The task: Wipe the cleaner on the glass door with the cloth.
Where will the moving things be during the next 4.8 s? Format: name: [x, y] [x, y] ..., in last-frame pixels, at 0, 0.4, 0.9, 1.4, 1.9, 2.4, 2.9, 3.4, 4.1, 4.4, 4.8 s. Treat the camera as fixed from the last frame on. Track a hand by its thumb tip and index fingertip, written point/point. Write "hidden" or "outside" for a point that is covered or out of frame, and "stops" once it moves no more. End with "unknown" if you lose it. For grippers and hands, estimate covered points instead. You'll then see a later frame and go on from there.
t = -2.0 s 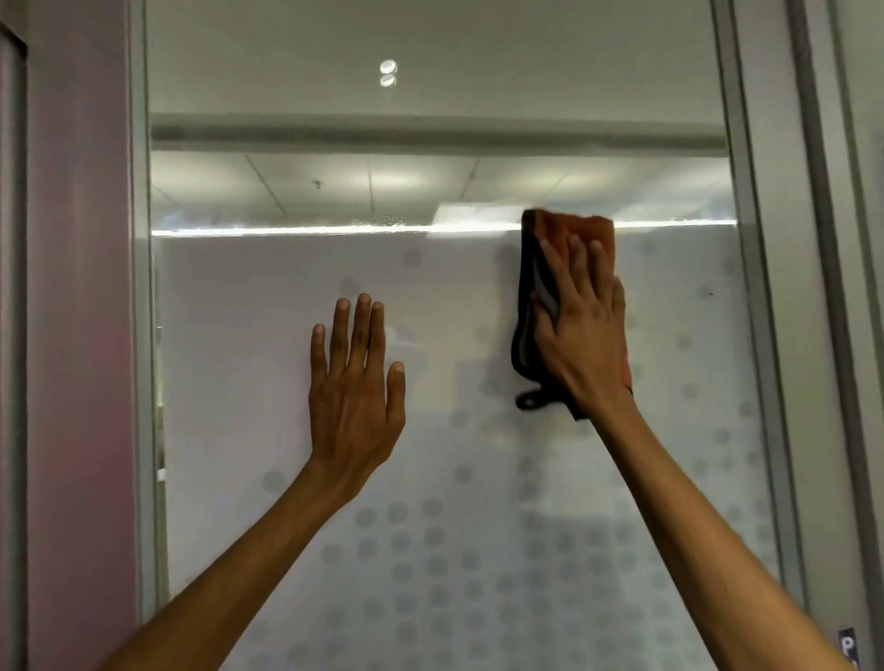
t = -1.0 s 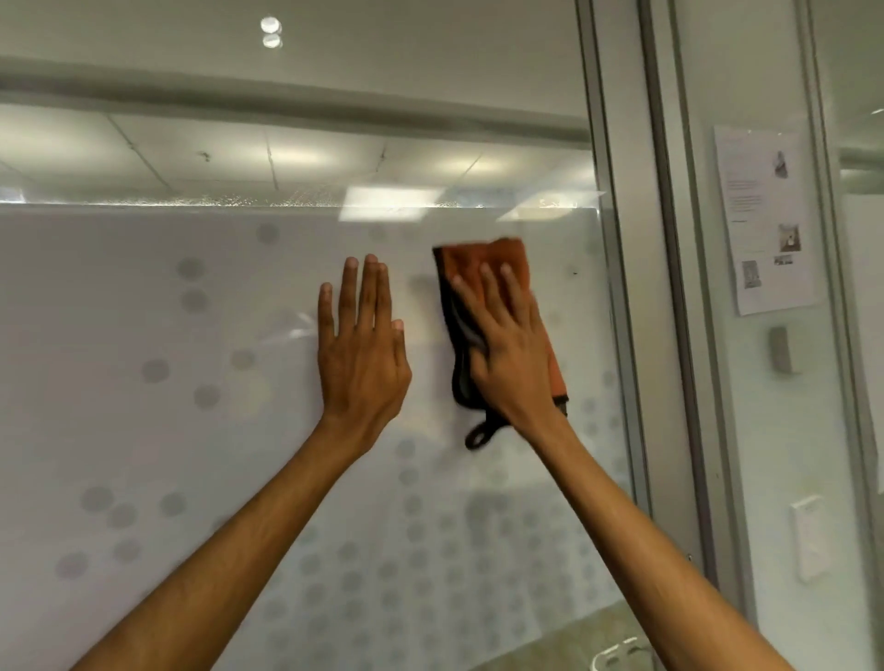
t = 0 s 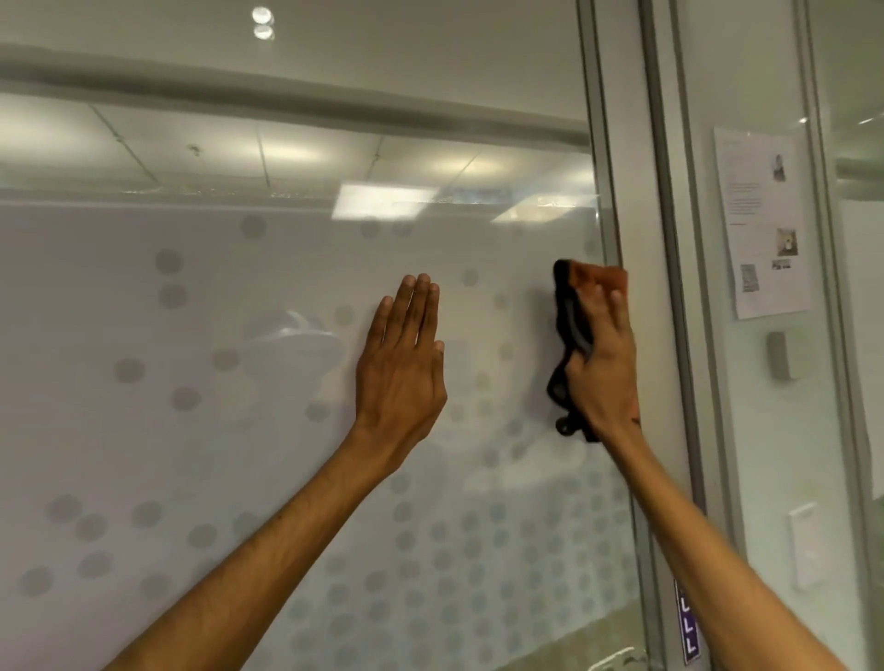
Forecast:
orange cloth with black trim: [591, 349] [568, 249] [361, 221] [147, 190] [124, 370] [137, 512] [312, 303] [263, 418] [451, 515] [480, 425] [515, 359]
left hand: [432, 336]/[421, 281] [338, 323]/[318, 263] [180, 313]/[148, 248] outside outside outside [60, 535]/outside [115, 529]/[72, 462] [266, 505]/[238, 444] [360, 477]/[338, 421] [381, 471]/[355, 417]
right hand: [588, 350]/[589, 285] [556, 251]/[562, 185] [336, 221]/[314, 138] [107, 185]/[57, 70] [78, 376]/[23, 291] [101, 518]/[43, 452] [283, 305]/[300, 228] [227, 423]/[244, 349] [450, 537]/[427, 461] [464, 439]/[465, 370] [493, 367]/[501, 299]

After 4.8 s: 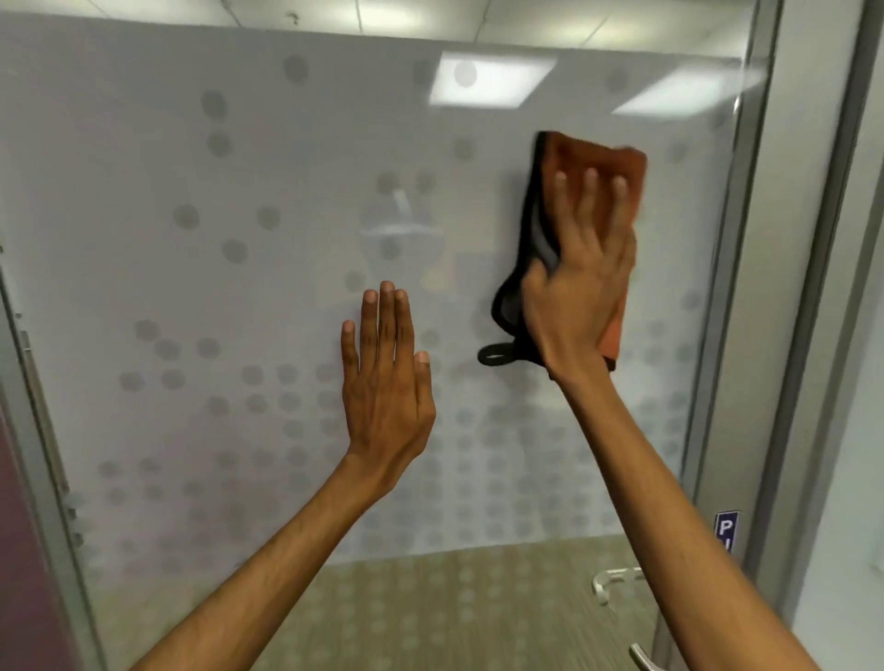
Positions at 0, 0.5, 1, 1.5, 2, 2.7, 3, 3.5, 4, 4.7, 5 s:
orange cloth with black trim: [575, 252] [632, 288] [661, 280] [615, 391] [470, 370] [302, 325] [254, 433] [174, 523] [188, 575] outside outside
left hand: [410, 348]/[388, 291] [433, 337]/[407, 279] [492, 314]/[473, 254] [438, 396]/[420, 342] [315, 425]/[299, 370] [148, 430]/[116, 376] [141, 492]/[98, 437] [129, 516]/[145, 499] [197, 562]/[224, 539] [498, 634]/[520, 640] outside
right hand: [546, 259]/[570, 174] [610, 298]/[628, 219] [639, 269]/[664, 210] [597, 396]/[623, 339] [439, 379]/[458, 299] [285, 337]/[251, 260] [234, 445]/[192, 385] [141, 524]/[139, 463] [183, 582]/[201, 506] outside outside

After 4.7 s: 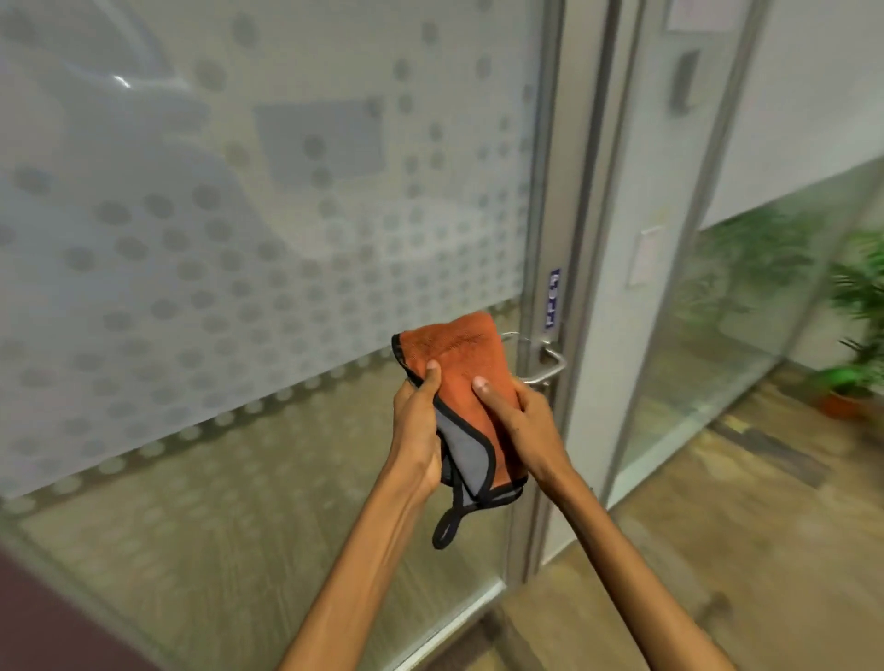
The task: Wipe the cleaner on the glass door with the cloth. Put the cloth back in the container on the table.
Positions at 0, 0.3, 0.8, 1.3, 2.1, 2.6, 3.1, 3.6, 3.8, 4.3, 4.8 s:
orange cloth with black trim: [461, 404] [584, 401] [858, 460] outside outside hidden hidden hidden hidden hidden hidden
left hand: [439, 364]/[454, 363] [549, 370]/[561, 377] [831, 435]/[806, 420] outside outside outside unknown
right hand: [475, 380]/[474, 392] [609, 437]/[604, 427] [883, 494]/outside outside outside unknown

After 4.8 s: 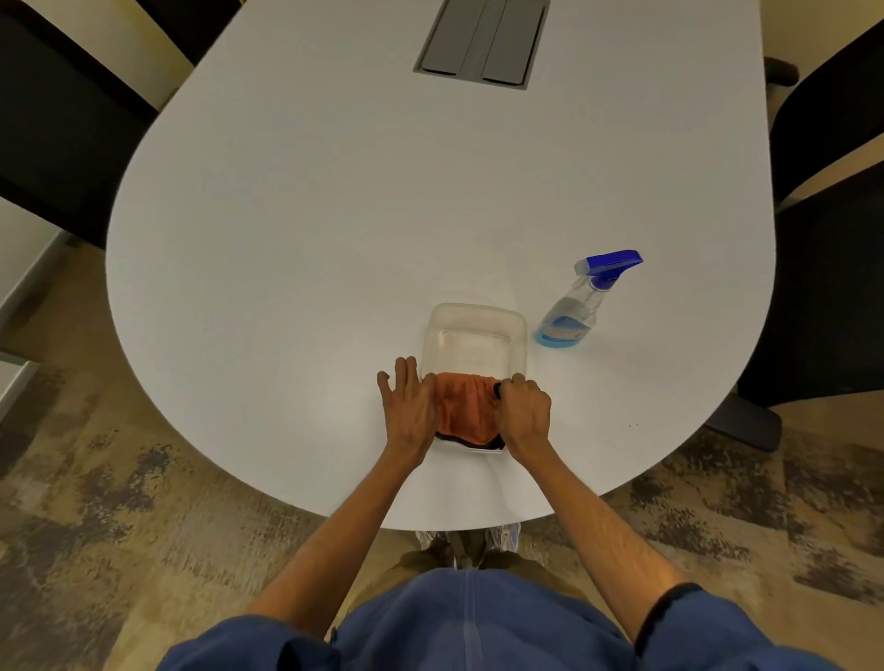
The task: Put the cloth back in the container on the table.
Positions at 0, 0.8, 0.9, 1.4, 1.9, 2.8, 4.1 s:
clear spray bottle with blue nozzle: [580, 302] [580, 302] [580, 302] [582, 303] [539, 249] [484, 321] [483, 322]
left hand: [418, 399]/[425, 386] [565, 311]/[551, 278] [583, 317]/[559, 274] [587, 302]/[574, 279] [554, 258]/[531, 228] [498, 328]/[477, 304] [506, 333]/[468, 296]
right hand: [511, 392]/[505, 396] [594, 293]/[647, 276] [590, 290]/[653, 261] [602, 282]/[638, 257] [560, 224]/[601, 188] [480, 292]/[498, 269] [479, 286]/[490, 260]

